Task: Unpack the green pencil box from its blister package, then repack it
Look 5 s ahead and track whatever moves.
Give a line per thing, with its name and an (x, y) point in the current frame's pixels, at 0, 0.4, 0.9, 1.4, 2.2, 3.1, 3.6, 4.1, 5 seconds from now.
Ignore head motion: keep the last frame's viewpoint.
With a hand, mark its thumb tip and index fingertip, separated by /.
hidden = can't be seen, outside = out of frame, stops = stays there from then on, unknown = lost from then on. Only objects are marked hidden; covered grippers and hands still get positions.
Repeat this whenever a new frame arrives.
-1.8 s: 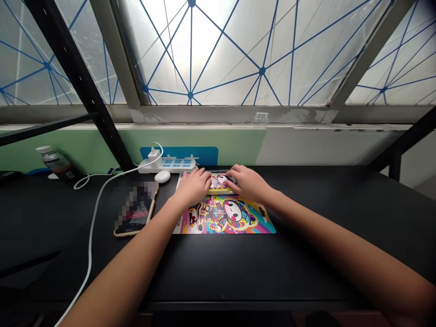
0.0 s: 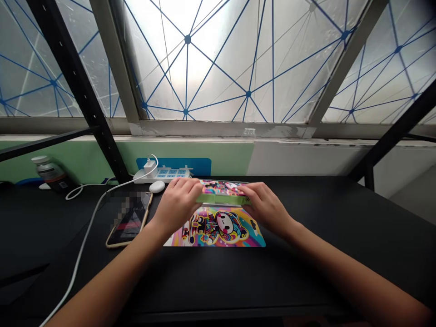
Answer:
green cartoon pencil box: (221, 193) (220, 219) (218, 210) (225, 210) (225, 206) (220, 210) (222, 207) (223, 212) (224, 209)
left hand: (202, 199)/(204, 192) (202, 236)/(204, 215) (204, 225)/(198, 196) (203, 228)/(187, 184) (200, 215)/(196, 209) (199, 222)/(193, 196) (197, 220)/(191, 187) (195, 213)/(194, 200) (178, 205)/(191, 193)
right hand: (244, 201)/(236, 192) (242, 232)/(237, 218) (242, 222)/(235, 200) (252, 186)/(250, 188) (251, 200)/(252, 201) (225, 204)/(226, 202) (219, 194)/(220, 194) (239, 227)/(231, 220) (254, 217)/(243, 198)

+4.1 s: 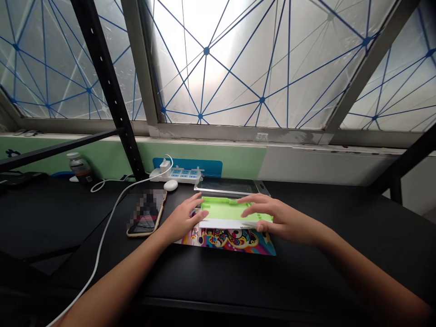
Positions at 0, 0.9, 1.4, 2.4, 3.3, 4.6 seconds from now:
green cartoon pencil box: (235, 213) (236, 211) (235, 212) (229, 188) (218, 189) (212, 204)
colorful printed backing card: (226, 239) (226, 239) (226, 239) (226, 239) (262, 211) (283, 211)
clear plastic blister tray: (232, 188) (232, 188) (232, 188) (232, 188) (218, 188) (215, 202)
left hand: (208, 212)/(206, 201) (194, 202)/(204, 193) (209, 215)/(203, 193) (217, 190)/(215, 178) (220, 189)/(215, 196) (228, 202)/(227, 195)
right hand: (251, 227)/(243, 221) (266, 220)/(254, 202) (257, 236)/(250, 198) (234, 204)/(231, 196) (258, 193)/(265, 200) (260, 201)/(259, 200)

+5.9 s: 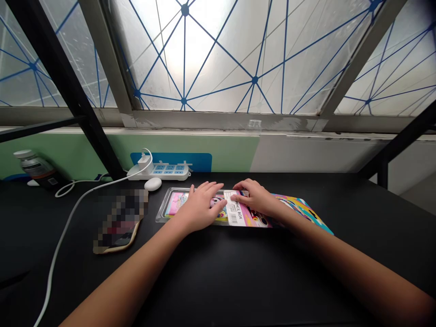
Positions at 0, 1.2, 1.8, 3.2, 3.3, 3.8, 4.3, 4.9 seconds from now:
green cartoon pencil box: (199, 204) hidden hidden (219, 200) (218, 198) (221, 197) (225, 197) hidden
colorful printed backing card: (276, 211) (238, 205) (231, 203) (221, 217) (218, 215) (219, 182) (227, 190) (225, 197)
clear plastic blister tray: (198, 206) hidden hidden (220, 202) (220, 200) (222, 199) (225, 199) hidden
left hand: (225, 201)/(224, 187) (197, 175)/(202, 172) (214, 195)/(210, 181) (222, 213)/(218, 185) (223, 212)/(220, 182) (225, 212)/(228, 179) (217, 205)/(214, 195) (226, 214)/(217, 184)

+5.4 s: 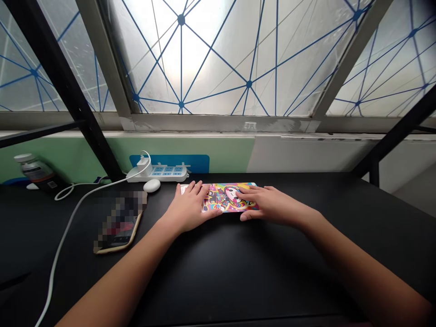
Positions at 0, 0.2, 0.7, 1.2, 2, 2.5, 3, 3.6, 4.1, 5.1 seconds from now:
green cartoon pencil box: hidden hidden hidden (204, 202) (207, 200) (202, 197) (211, 199) (206, 198) (198, 192) (208, 190)
colorful printed backing card: (222, 197) (222, 196) (230, 197) (253, 196) (261, 199) (252, 193) (261, 194) (257, 190) (274, 189) (223, 222)
clear plastic blister tray: hidden hidden hidden (202, 204) (206, 202) (204, 199) (212, 200) (204, 200) (197, 193) (209, 191)
right hand: (238, 219)/(234, 196) (226, 222)/(224, 193) (236, 211)/(232, 194) (232, 222)/(223, 198) (232, 218)/(224, 197) (216, 223)/(212, 195) (234, 212)/(222, 193) (226, 207)/(218, 193) (251, 193)/(233, 187) (174, 248)/(174, 240)

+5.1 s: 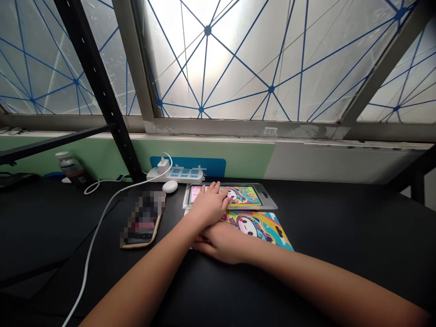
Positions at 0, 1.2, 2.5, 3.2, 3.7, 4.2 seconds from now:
green cartoon pencil box: (226, 195) (225, 194) (227, 195) (227, 188) (233, 232) (237, 230)
colorful printed backing card: (242, 229) (236, 229) (234, 247) stops
left hand: (228, 198)/(228, 188) (227, 197)/(227, 190) (221, 194)/(215, 185) (208, 191)/(207, 177) (207, 247)/(217, 230) (203, 245)/(202, 208)
right hand: (194, 251)/(193, 242) (202, 239)/(207, 242) (247, 200)/(245, 188) (252, 194)/(253, 184) (276, 241)/(268, 238) (273, 251)/(266, 219)

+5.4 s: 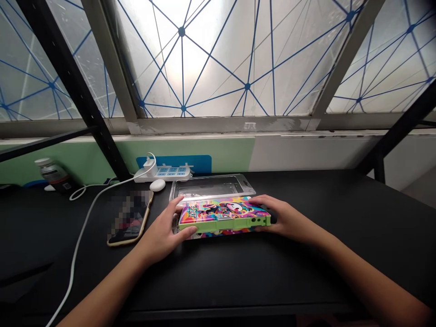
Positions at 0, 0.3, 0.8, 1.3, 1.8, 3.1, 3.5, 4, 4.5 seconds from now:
green cartoon pencil box: (223, 216) (222, 216) (222, 217) (219, 214) (216, 214) (222, 214) (209, 172) (210, 186) (207, 186)
colorful printed backing card: (219, 233) (219, 233) (219, 233) (219, 233) (219, 233) (219, 233) (219, 233) (219, 233) (212, 212)
left hand: (192, 224)/(183, 198) (191, 221)/(191, 220) (189, 218)/(186, 200) (192, 233)/(183, 195) (181, 210)/(189, 203) (188, 233)/(182, 196) (185, 172)/(177, 163) (196, 189)/(187, 181) (213, 188)/(209, 178)
right hand: (258, 231)/(249, 203) (256, 206)/(260, 208) (250, 203)/(252, 199) (215, 200)/(216, 204) (225, 205)/(222, 208) (256, 228)/(247, 196) (237, 188)/(236, 165) (230, 191)/(227, 176) (213, 231)/(205, 215)

